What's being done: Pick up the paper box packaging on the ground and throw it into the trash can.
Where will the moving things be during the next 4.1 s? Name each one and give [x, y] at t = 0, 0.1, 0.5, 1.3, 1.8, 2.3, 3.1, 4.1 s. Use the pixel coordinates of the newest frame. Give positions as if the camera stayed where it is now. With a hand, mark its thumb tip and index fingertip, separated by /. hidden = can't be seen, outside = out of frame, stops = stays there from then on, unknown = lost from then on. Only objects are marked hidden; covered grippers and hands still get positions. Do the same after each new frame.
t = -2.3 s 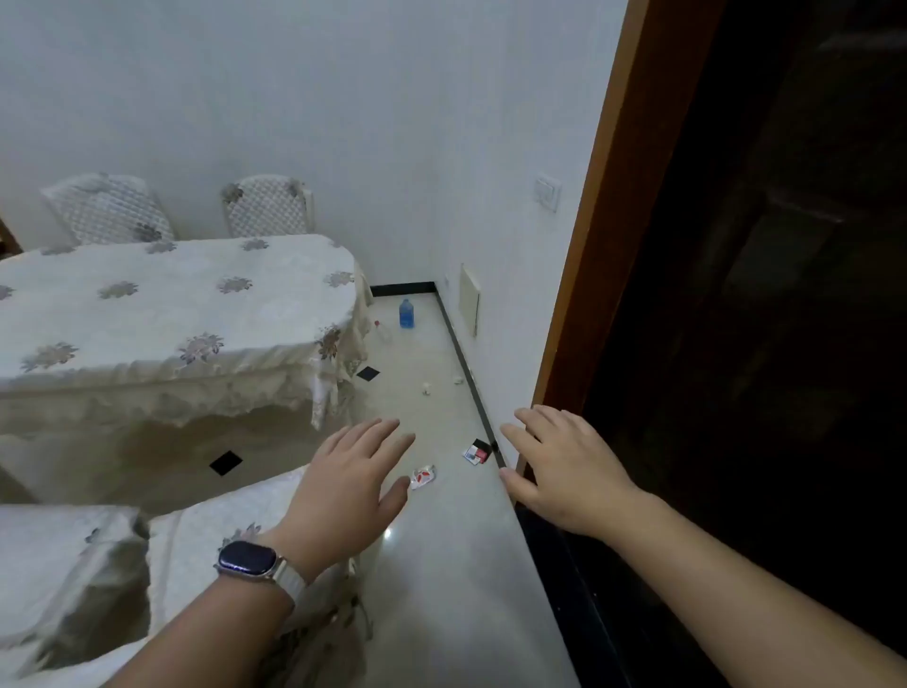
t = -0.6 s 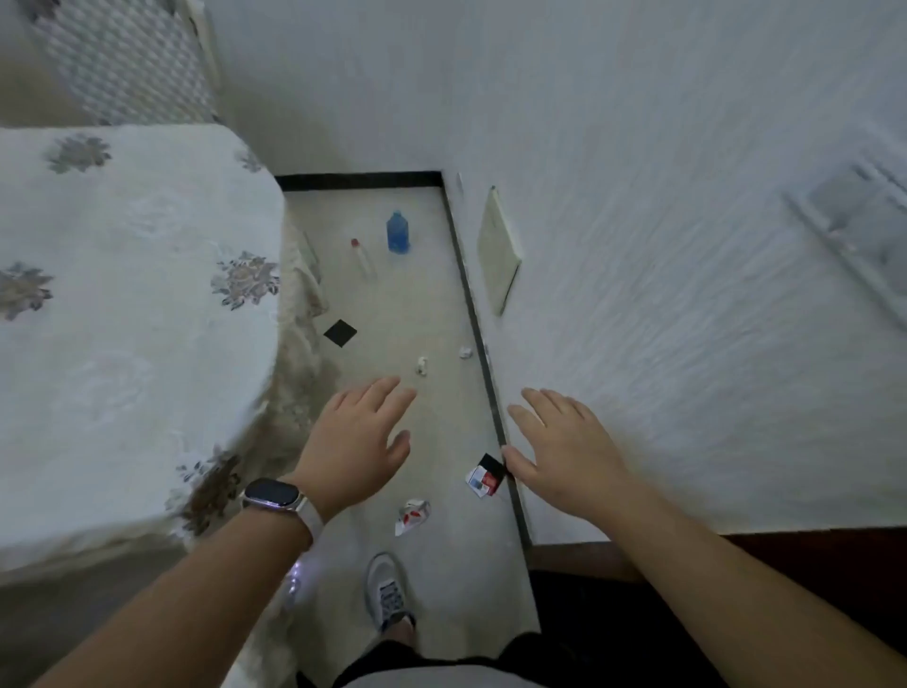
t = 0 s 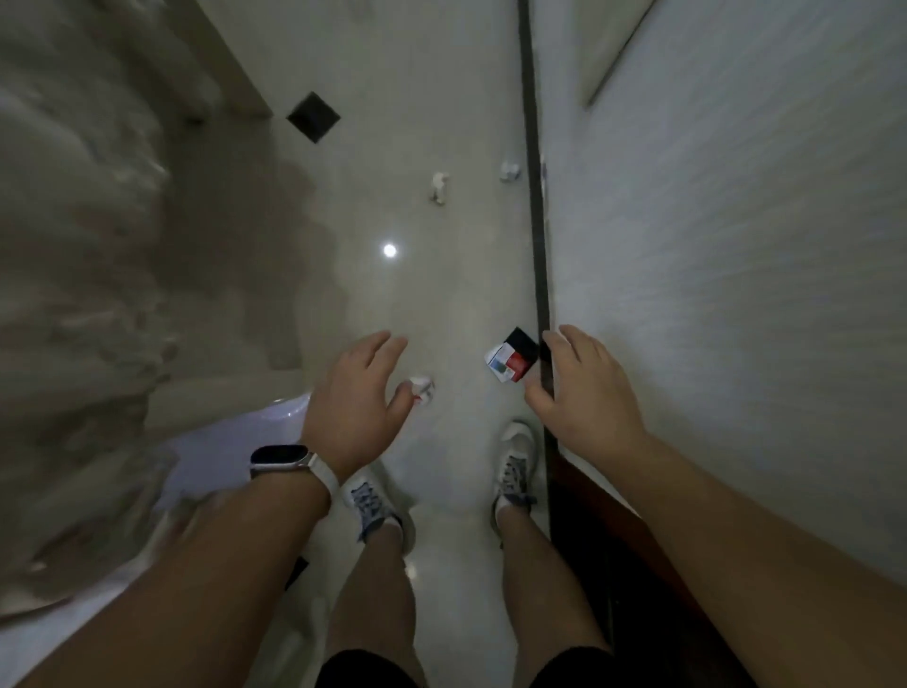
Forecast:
white and orange packaging: [421, 389] [421, 389] [421, 389] [420, 386] [427, 372] [420, 336] [203, 46] hidden
flattened white, red and blue carton: [506, 363] [506, 363] [506, 363] [495, 359] [477, 366] [487, 345] [486, 119] hidden
left hand: [409, 381]/[399, 344] [414, 378]/[404, 347] [416, 386]/[404, 368] [417, 382]/[408, 384] [430, 373]/[423, 381] [425, 333]/[424, 339] [136, 0]/outside unknown
right hand: [532, 378]/[550, 338] [519, 373]/[534, 341] [495, 372]/[510, 357] [499, 364]/[500, 364] [481, 372]/[480, 375] [492, 350]/[489, 354] [511, 164]/[479, 141] unknown

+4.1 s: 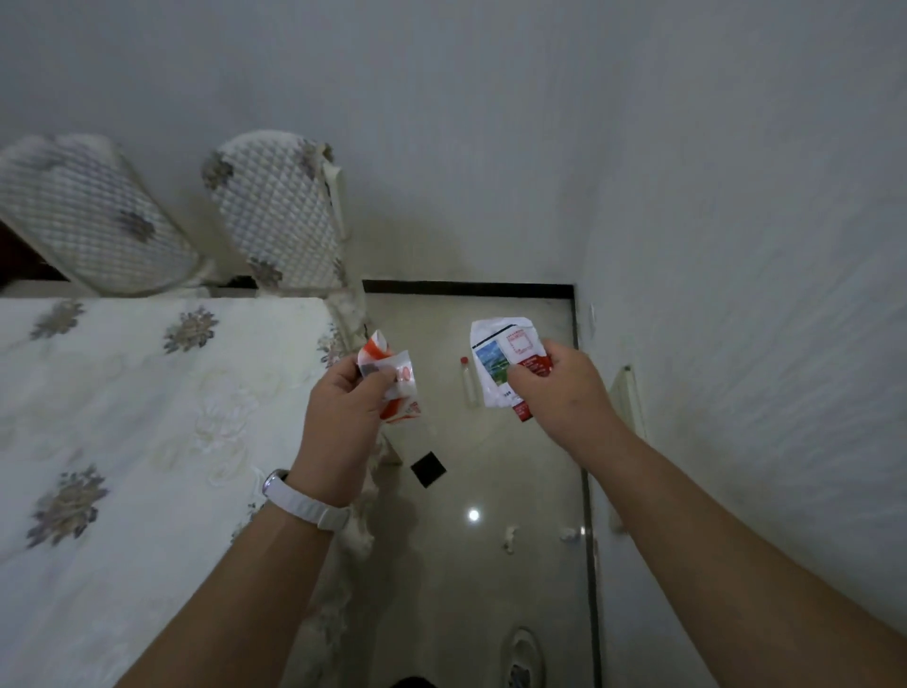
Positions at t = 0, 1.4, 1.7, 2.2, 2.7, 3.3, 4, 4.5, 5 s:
white and orange packaging: [391, 379] [414, 151] [410, 110] [355, 92] [283, 74] [245, 68] [161, 86] [106, 102] [53, 117]
flattened white, red and blue carton: [510, 362] [476, 138] [465, 104] [395, 84] [326, 57] [268, 52] [182, 68] [125, 79] [53, 102]
left hand: [385, 373]/[395, 356] [409, 147]/[412, 142] [406, 110]/[407, 107] [344, 90]/[348, 84] [275, 72]/[276, 69] [238, 70]/[237, 64] [150, 87]/[149, 80] [95, 102]/[93, 98] [43, 115]/[38, 115]
right hand: [516, 371]/[507, 370] [481, 138]/[477, 142] [471, 104]/[467, 107] [399, 83]/[395, 87] [329, 55]/[325, 59] [272, 48]/[272, 54] [188, 65]/[186, 69] [131, 79]/[125, 79] [59, 99]/[60, 104]

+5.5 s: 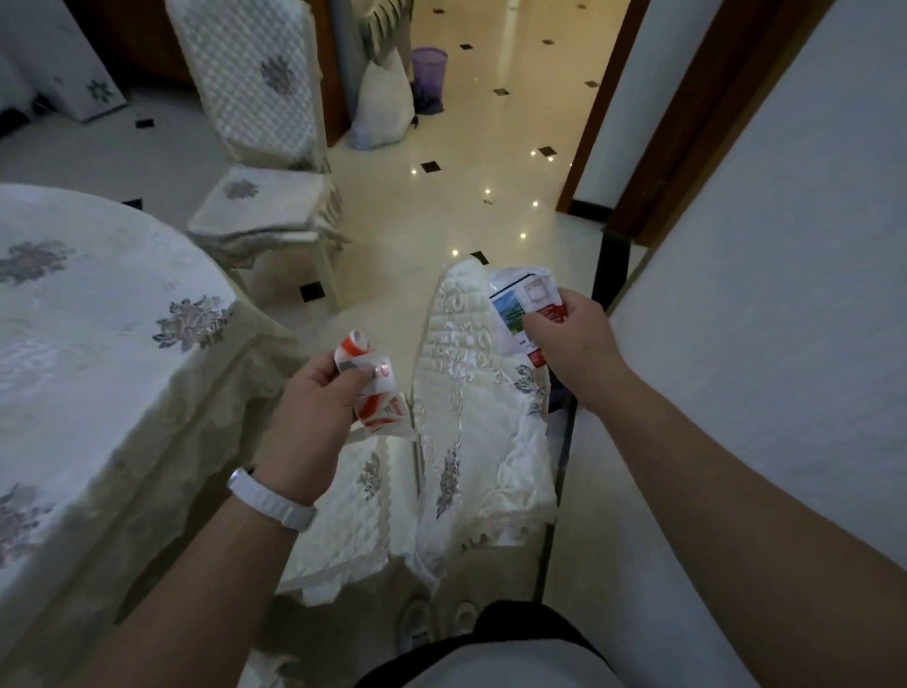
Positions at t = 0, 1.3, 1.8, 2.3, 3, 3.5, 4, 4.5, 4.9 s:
white and orange packaging: [374, 386] [342, 282] [415, 181] [506, 102] [597, 96] [613, 170] [581, 273] [555, 335] [571, 335]
flattened white, red and blue carton: [526, 308] [403, 214] [472, 152] [547, 111] [633, 120] [622, 214] [588, 301] [556, 347] hidden
left hand: [363, 368]/[376, 350] [334, 276]/[332, 260] [413, 180]/[411, 166] [510, 94]/[501, 95] [598, 96]/[596, 100] [619, 168]/[619, 173] [588, 270]/[592, 270] [566, 333]/[567, 335] [567, 323]/[574, 329]
right hand: [529, 320]/[532, 329] [418, 218]/[411, 224] [483, 155]/[475, 160] [556, 114]/[550, 119] [634, 122]/[633, 127] [619, 211]/[624, 220] [583, 297]/[587, 304] [555, 348]/[557, 357] [551, 338]/[554, 349]

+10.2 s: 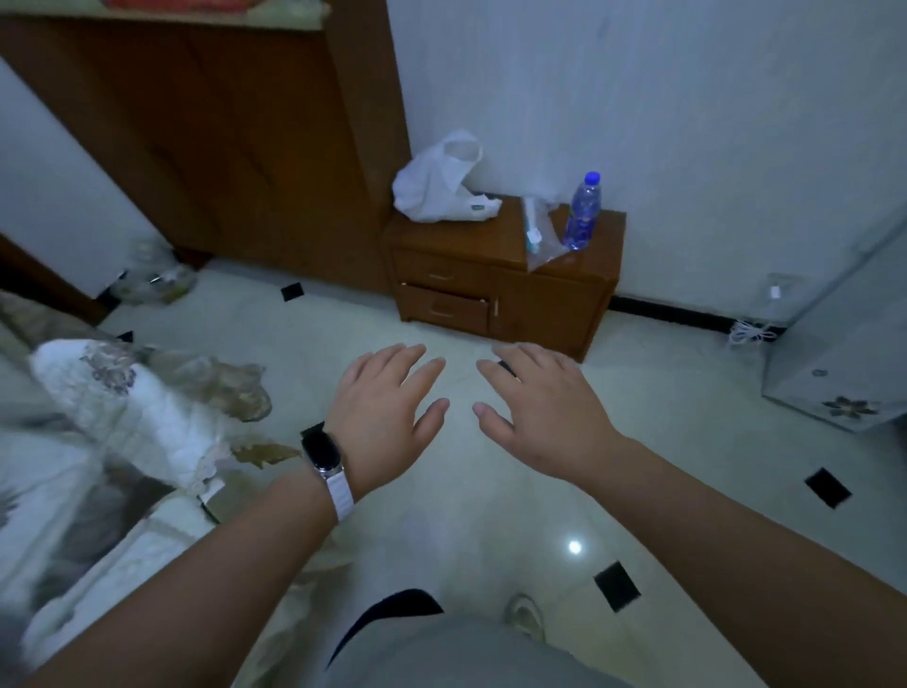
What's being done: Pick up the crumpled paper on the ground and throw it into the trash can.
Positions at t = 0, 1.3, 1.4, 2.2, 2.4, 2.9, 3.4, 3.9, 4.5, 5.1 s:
left hand: [439, 401]/[431, 366] [172, 187]/[160, 181] [157, 178]/[144, 176] [20, 148]/[1, 151] outside outside outside outside outside outside
right hand: [482, 402]/[488, 369] [195, 179]/[191, 173] [182, 170]/[178, 166] [41, 129]/[40, 135] outside outside outside outside outside outside

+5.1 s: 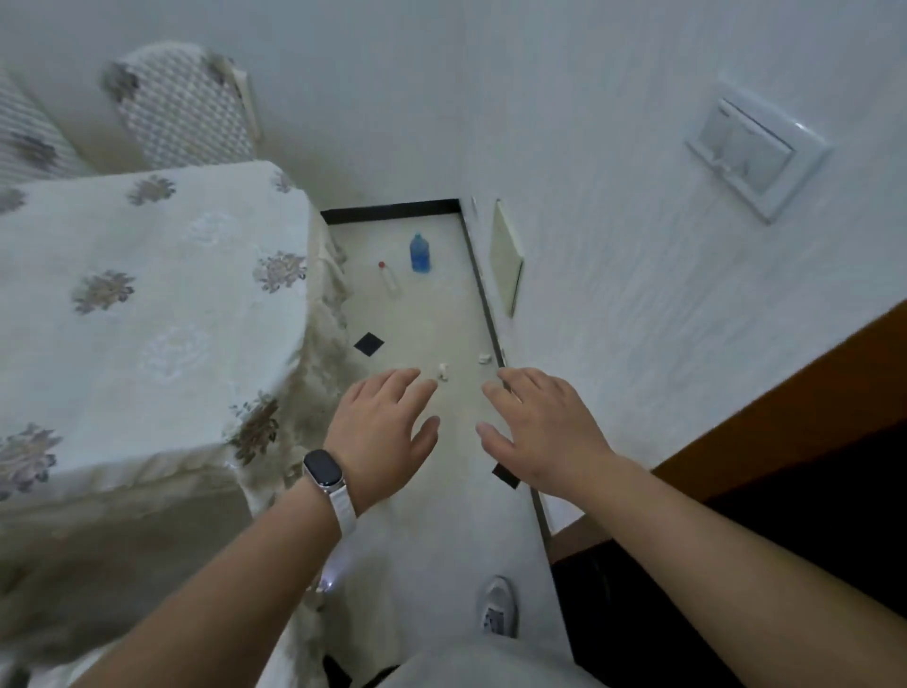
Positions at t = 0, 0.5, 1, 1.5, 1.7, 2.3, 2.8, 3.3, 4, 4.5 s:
elongated crumpled white paper: [444, 372] [444, 372] [444, 372] [444, 372] [444, 372] [444, 372] [447, 369] [445, 366] [436, 296] [405, 241]
small crumpled white paper ball: [485, 359] [485, 359] [485, 359] [485, 359] [485, 359] [485, 359] [483, 358] [476, 359] [475, 295] [445, 239]
left hand: [431, 419]/[422, 391] [410, 284]/[406, 274] [413, 220]/[413, 216] [437, 213]/[434, 215] [442, 224]/[435, 230] [445, 317]/[441, 317] [450, 365]/[449, 355] [446, 361]/[446, 356] [439, 289]/[439, 284] [411, 230]/[407, 226]
right hand: [484, 425]/[493, 393] [459, 290]/[468, 278] [458, 240]/[469, 239] [482, 231]/[488, 231] [481, 240]/[487, 242] [471, 317]/[478, 318] [477, 356]/[482, 350] [472, 356]/[474, 354] [471, 291]/[472, 289] [440, 234]/[442, 235]

